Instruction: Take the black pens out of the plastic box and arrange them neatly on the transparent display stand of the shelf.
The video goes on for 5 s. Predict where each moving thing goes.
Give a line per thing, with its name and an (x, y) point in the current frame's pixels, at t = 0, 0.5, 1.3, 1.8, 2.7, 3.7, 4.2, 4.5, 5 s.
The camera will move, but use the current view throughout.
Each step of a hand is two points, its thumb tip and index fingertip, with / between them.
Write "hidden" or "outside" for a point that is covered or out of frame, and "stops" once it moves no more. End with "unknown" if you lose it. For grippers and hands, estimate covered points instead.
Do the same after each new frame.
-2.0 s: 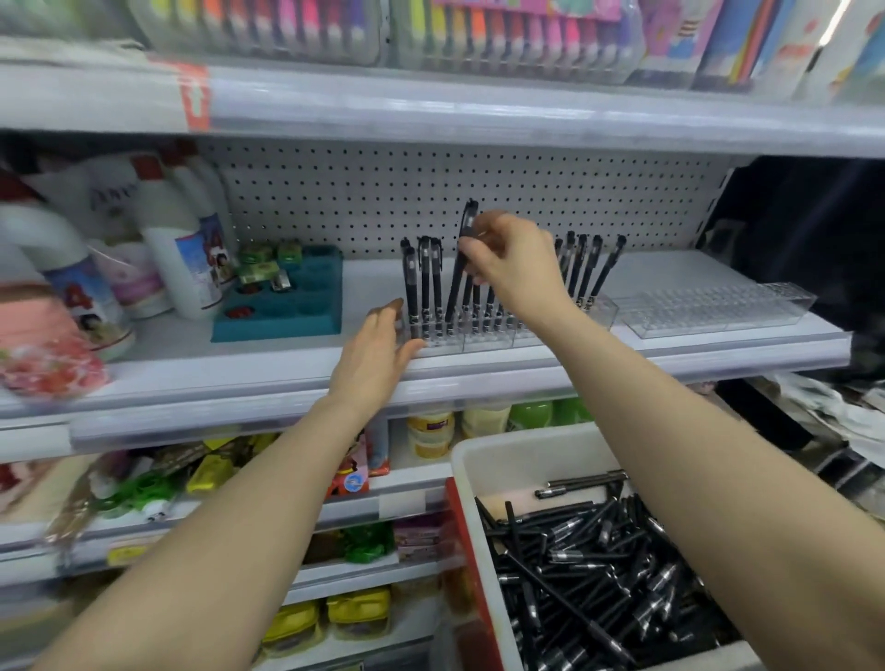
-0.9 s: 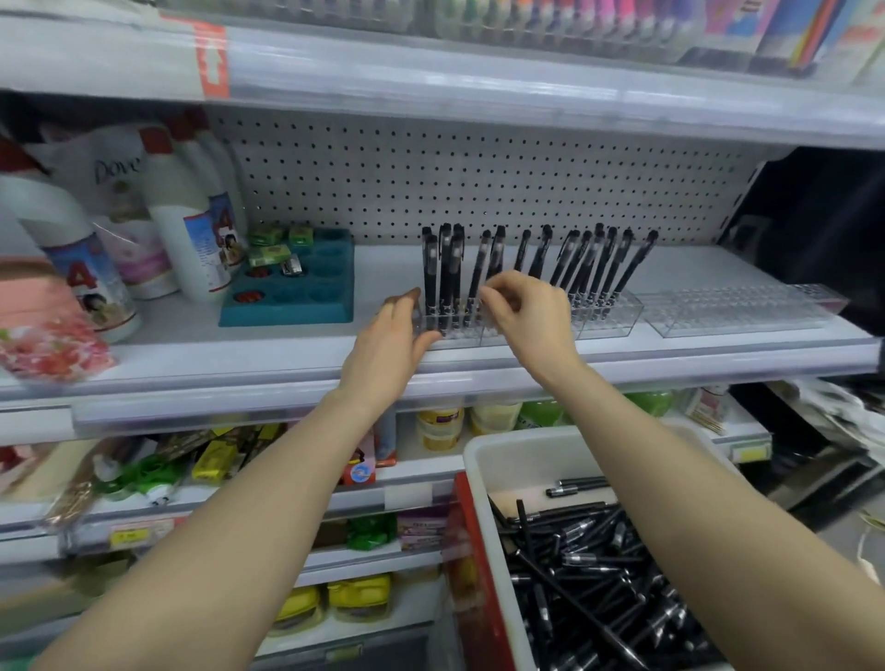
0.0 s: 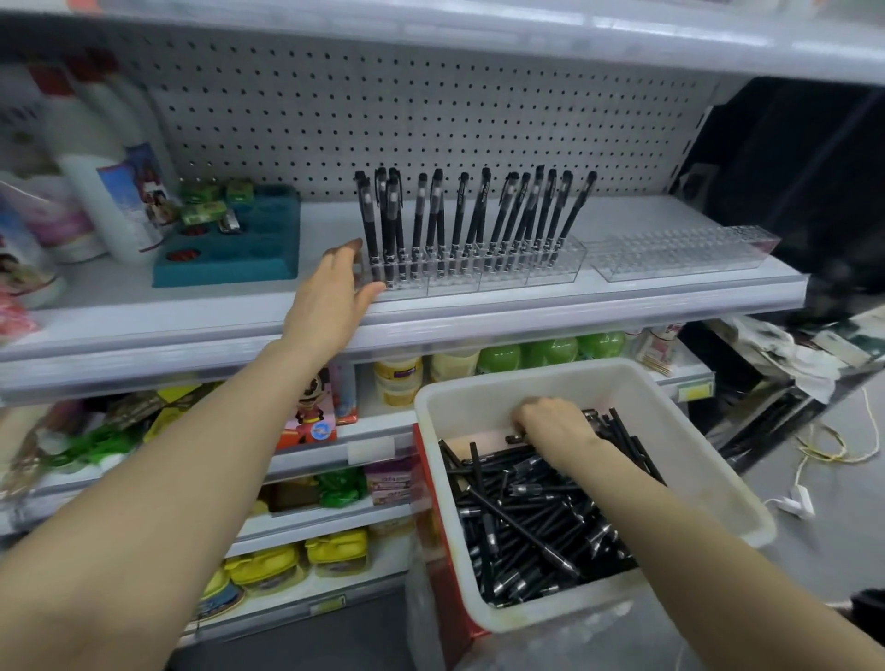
black pen: (523, 437) (493, 387) (414, 210) (414, 225) stops
black pen: hidden hidden hidden hidden (513, 457) (422, 221) stops
left hand: (383, 281)/(358, 247) (384, 283)/(360, 245) (383, 279)/(360, 248) (384, 279)/(359, 246) (385, 292)/(362, 253) (397, 294)/(396, 257) (389, 297)/(396, 257) (385, 301)/(398, 257) (388, 304)/(396, 256)
right hand: (543, 430)/(526, 431) (484, 392)/(478, 382) (416, 182)/(418, 187) (427, 222)/(426, 222) (522, 468)/(516, 455) (423, 193)/(428, 192) (414, 207)/(418, 208) (429, 223)/(433, 219) (546, 424)/(527, 431)

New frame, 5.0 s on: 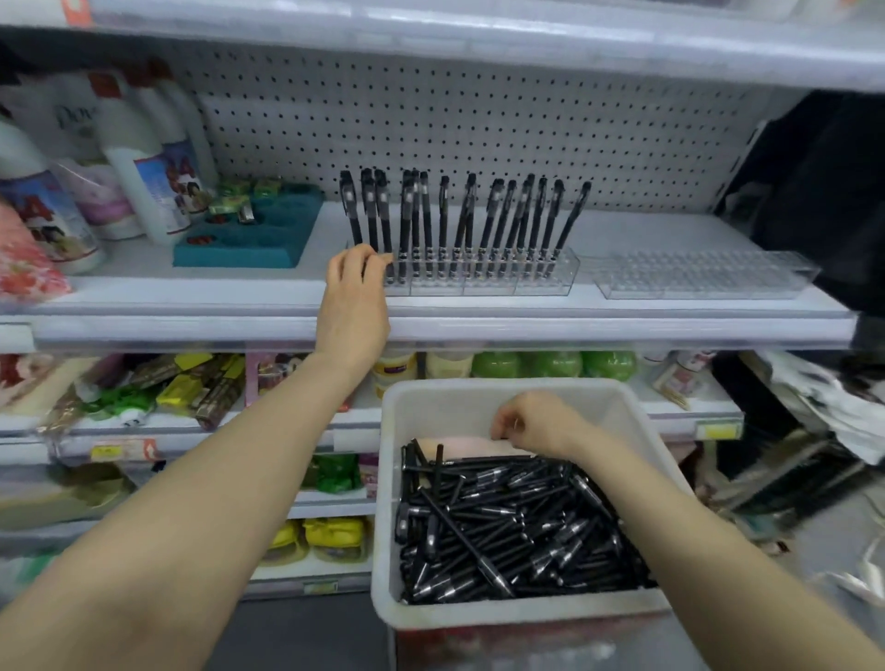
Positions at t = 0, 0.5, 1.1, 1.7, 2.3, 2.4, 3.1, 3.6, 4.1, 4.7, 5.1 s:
black pen: hidden (490, 463) (480, 334) (430, 203) (418, 226) stops
black pen: hidden hidden hidden hidden hidden hidden (494, 472) (483, 291) (448, 193) (438, 227) (431, 230)
left hand: (367, 298)/(379, 253) (378, 298)/(380, 254) (376, 292)/(384, 256) (386, 289)/(393, 255) (385, 291)/(391, 256) (384, 290)/(392, 254) (377, 297)/(390, 257) (386, 301)/(407, 258) stops
right hand: (516, 437)/(496, 441) (491, 470)/(489, 461) (489, 302)/(496, 310) (437, 167)/(441, 179) (419, 213)/(423, 213) (429, 230)/(430, 222) (503, 484)/(495, 475) (477, 277)/(475, 274) (452, 181)/(454, 176) (439, 225)/(441, 225) (472, 292)/(468, 290)

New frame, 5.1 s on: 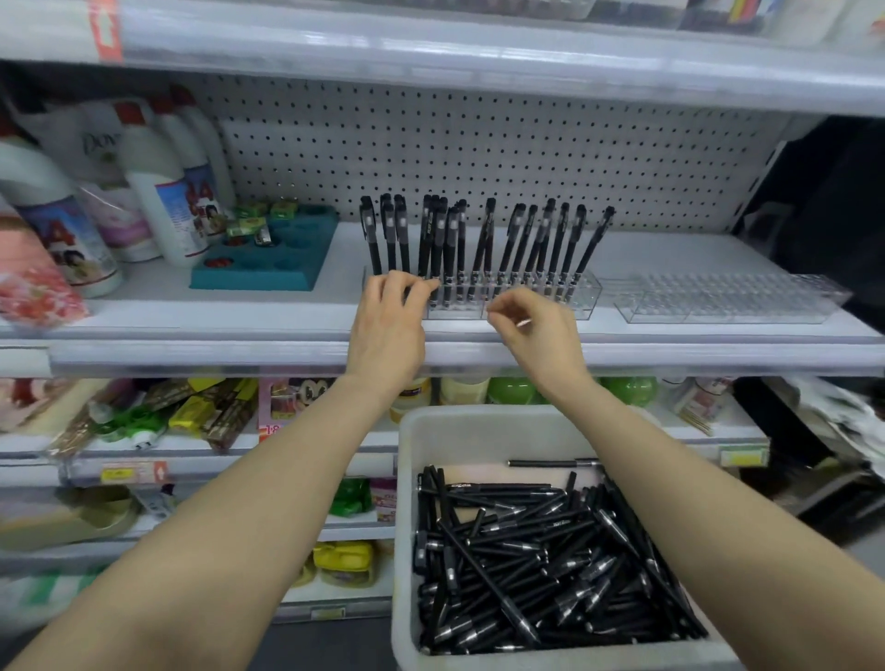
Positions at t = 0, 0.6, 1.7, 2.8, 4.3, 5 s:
black pen: hidden (498, 503) (493, 223) (464, 254) stops
black pen: hidden hidden hidden hidden (516, 212) (487, 251)
left hand: (404, 324)/(424, 281) (441, 311)/(427, 282) (436, 315)/(438, 278) (425, 322)/(442, 279) (449, 315)/(449, 278) (437, 317)/(446, 281)
right hand: (492, 318)/(488, 316) (503, 519)/(500, 518) (506, 185)/(503, 179) (495, 280)/(496, 264) (523, 199)/(523, 201) (488, 248)/(492, 257)

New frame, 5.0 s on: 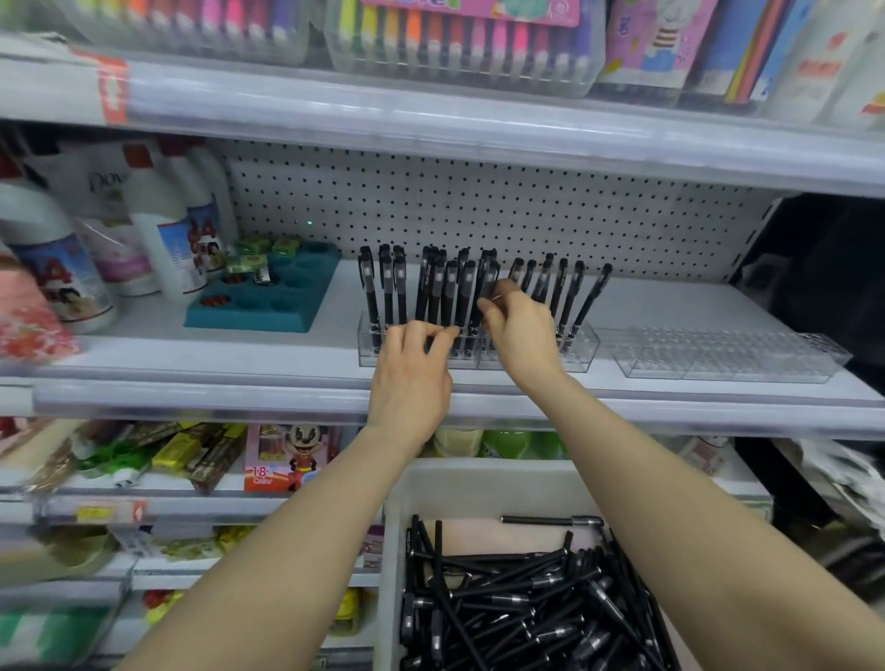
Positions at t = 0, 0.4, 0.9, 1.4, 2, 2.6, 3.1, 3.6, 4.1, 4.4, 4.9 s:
black pen: hidden hidden hidden hidden (531, 544) (538, 460) (553, 387) (518, 273) (489, 299) stops
left hand: (432, 366)/(443, 329) (434, 368)/(443, 328) (427, 374)/(448, 327) (457, 504)/(479, 470) (454, 492)/(479, 458) (524, 488)/(523, 491) (483, 371)/(477, 335) (447, 364)/(453, 327) (439, 368)/(451, 327) (438, 365)/(453, 326) (457, 365)/(460, 328)
right hand: (486, 299)/(490, 307) (498, 335)/(494, 316) (516, 478)/(507, 470) outside/(422, 633) (508, 586)/(493, 536) (554, 454)/(550, 441) (553, 395)/(548, 380) (519, 276)/(516, 283) (491, 306)/(494, 309) (494, 308)/(495, 316) (507, 470)/(501, 472)

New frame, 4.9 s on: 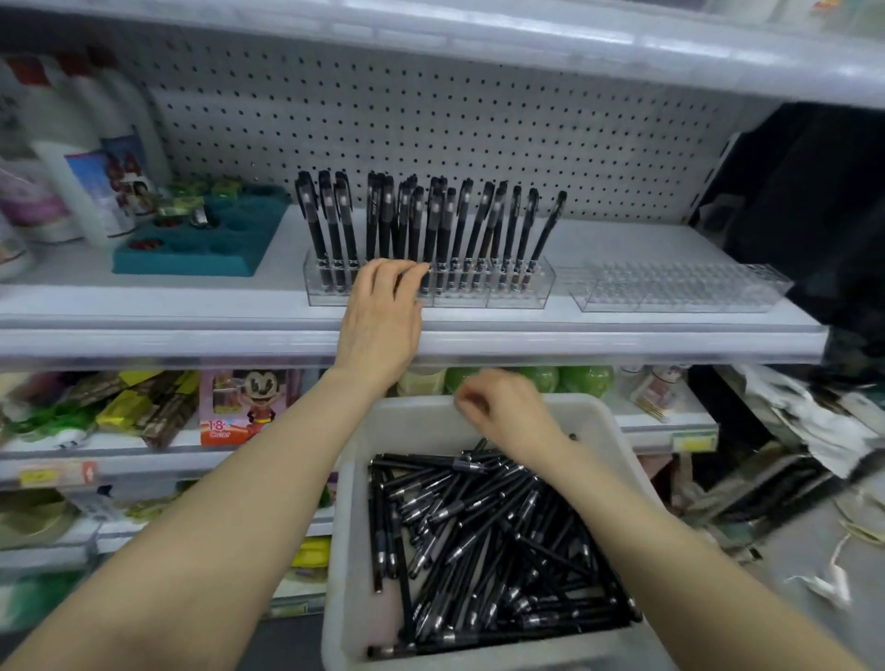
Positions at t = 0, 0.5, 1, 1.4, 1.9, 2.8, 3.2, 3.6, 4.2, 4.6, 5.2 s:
black pen: hidden (487, 450) (503, 332) (473, 336) (494, 233) (461, 239) stops
black pen: hidden hidden hidden hidden hidden hidden hidden (443, 462) (499, 338) (500, 291) (492, 215)
left hand: (411, 302)/(412, 264) (408, 305)/(415, 265) (484, 372)/(477, 381) (464, 340)/(462, 335) (423, 299)/(418, 261) (409, 303)/(416, 264) (408, 302)/(415, 262) (403, 305)/(413, 264) (464, 356)/(460, 349) (463, 324)/(463, 306) (418, 304)/(421, 264)
right hand: (464, 404)/(458, 406) (488, 454)/(486, 448) (526, 306)/(530, 307) (481, 343)/(480, 333) (496, 215)/(496, 210) (466, 232)/(469, 243) (470, 289)/(470, 283) (440, 468)/(455, 457) (494, 347)/(501, 340) (498, 293)/(502, 299) (497, 200)/(501, 217)

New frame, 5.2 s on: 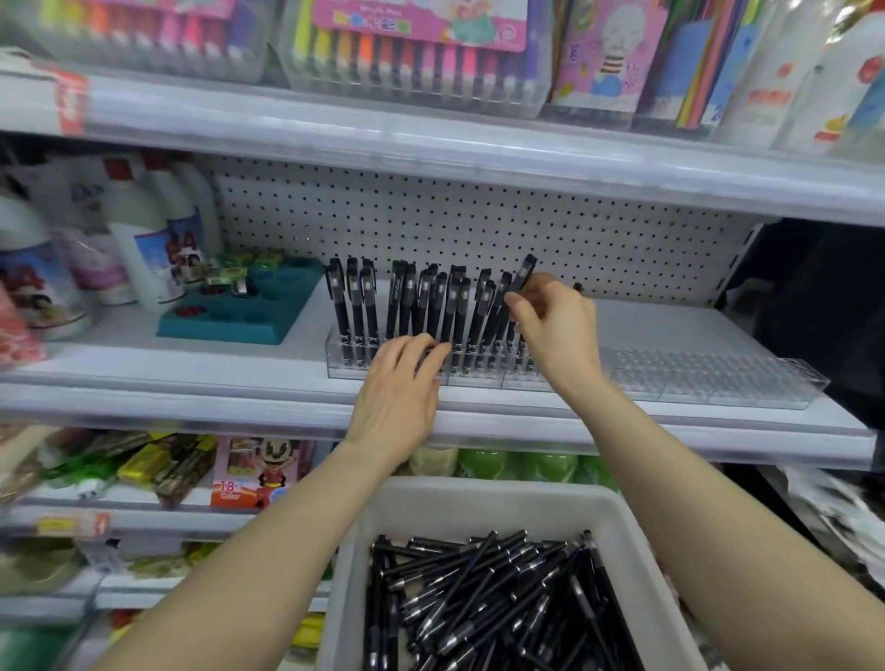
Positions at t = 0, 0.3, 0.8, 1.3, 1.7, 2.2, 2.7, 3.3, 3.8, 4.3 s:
black pen: (507, 303) (496, 315) stops
black pen: hidden hidden hidden (452, 549) (437, 551) (456, 514) (507, 383) (537, 302) (510, 317) (507, 321)
left hand: (432, 383)/(438, 344) (429, 382)/(436, 344) (429, 382)/(436, 344) (427, 380)/(434, 343) (426, 382)/(434, 343) (441, 384)/(442, 349) (474, 400)/(463, 401) (455, 376)/(455, 345) stops
right hand: (512, 290)/(516, 306) (497, 308)/(501, 320) (491, 318)/(495, 334) (466, 477)/(463, 475) (438, 560)/(432, 545) (466, 513)/(464, 506) (517, 375)/(529, 364) (552, 278)/(547, 280) (517, 298)/(515, 303) (512, 317)/(508, 320)

